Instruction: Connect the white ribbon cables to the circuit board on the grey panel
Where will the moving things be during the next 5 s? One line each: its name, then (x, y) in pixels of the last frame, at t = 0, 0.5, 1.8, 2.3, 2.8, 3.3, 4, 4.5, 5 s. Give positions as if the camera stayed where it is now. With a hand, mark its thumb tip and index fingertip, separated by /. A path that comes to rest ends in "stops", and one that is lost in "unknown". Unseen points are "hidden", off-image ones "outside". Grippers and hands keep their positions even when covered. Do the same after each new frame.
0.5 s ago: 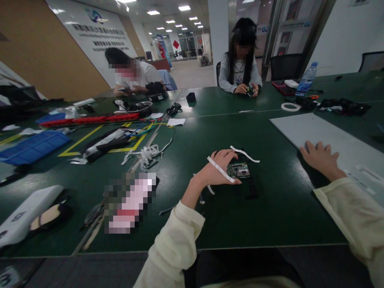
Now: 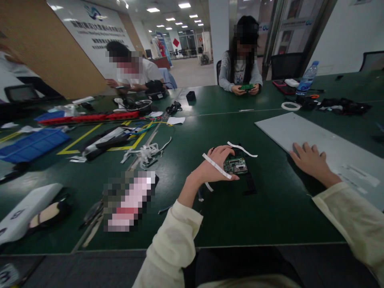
grey metal panel: (325, 155) (309, 158) (252, 171) stops
circuit board in black bracket: (236, 166) (236, 167) (232, 164) (237, 163) (236, 162) (236, 161) (247, 164) stops
white ribbon cable: (216, 166) (216, 167) (214, 166) (217, 165) (217, 163) (214, 160) (223, 168) (224, 169) (216, 161)
white ribbon cable: (242, 149) (242, 149) (236, 148) (248, 153) (249, 151) (249, 151) (257, 150) (255, 153) (255, 153)
left hand: (238, 181)/(236, 157) (238, 181)/(236, 158) (234, 178)/(230, 158) (236, 176)/(235, 161) (235, 165)/(234, 154) (225, 156)/(226, 149) (240, 171)/(240, 159) (240, 170)/(241, 157) (231, 155)/(230, 146)
right hand: (292, 153)/(295, 146) (281, 165)/(279, 153) (256, 205)/(247, 191) (264, 195)/(255, 190) (256, 181)/(248, 172) (241, 186)/(236, 177) (274, 200)/(262, 177) unknown

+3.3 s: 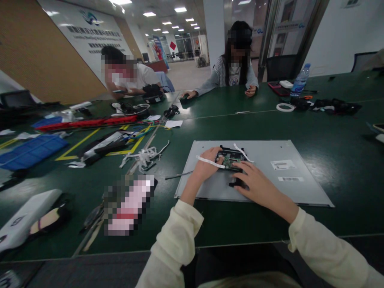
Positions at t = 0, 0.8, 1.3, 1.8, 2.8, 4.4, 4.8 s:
circuit board in black bracket: (232, 162) (242, 165) (245, 164) (242, 165) (242, 165) (239, 168) (239, 168)
white ribbon cable: (211, 162) (220, 169) (222, 171) (213, 163) (197, 158) (219, 171) (219, 171)
left hand: (222, 158)/(223, 151) (237, 172)/(237, 160) (237, 171)/(237, 159) (227, 157)/(227, 148) (207, 154)/(205, 151) (235, 176)/(238, 161) (235, 175)/(238, 161)
right hand: (238, 186)/(233, 178) (268, 199)/(256, 177) unknown

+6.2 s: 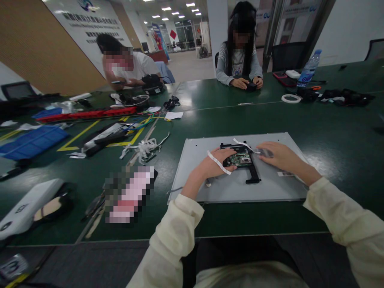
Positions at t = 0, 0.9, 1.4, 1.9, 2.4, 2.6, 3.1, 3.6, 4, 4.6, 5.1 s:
white ribbon cable: (218, 163) (218, 163) (226, 156) (231, 152) stops
white ribbon cable: (247, 146) (245, 145) (245, 145) (249, 143) (249, 134) (247, 142) (246, 145) stops
left hand: (235, 168)/(237, 153) (235, 168)/(237, 153) (239, 153)/(240, 143) (239, 149)/(241, 138) (240, 149)/(239, 131) (240, 149)/(241, 134) (240, 149)/(242, 143) (239, 149)/(242, 143) stops
right hand: (261, 156)/(256, 149) (260, 151)/(256, 150) (259, 156)/(254, 155) (261, 152)/(255, 149) (262, 146)/(255, 143) (258, 151)/(251, 149) (259, 155)/(253, 153) (257, 158)/(250, 158) (257, 154)/(252, 154) (257, 151)/(253, 151) (255, 155)/(251, 156)

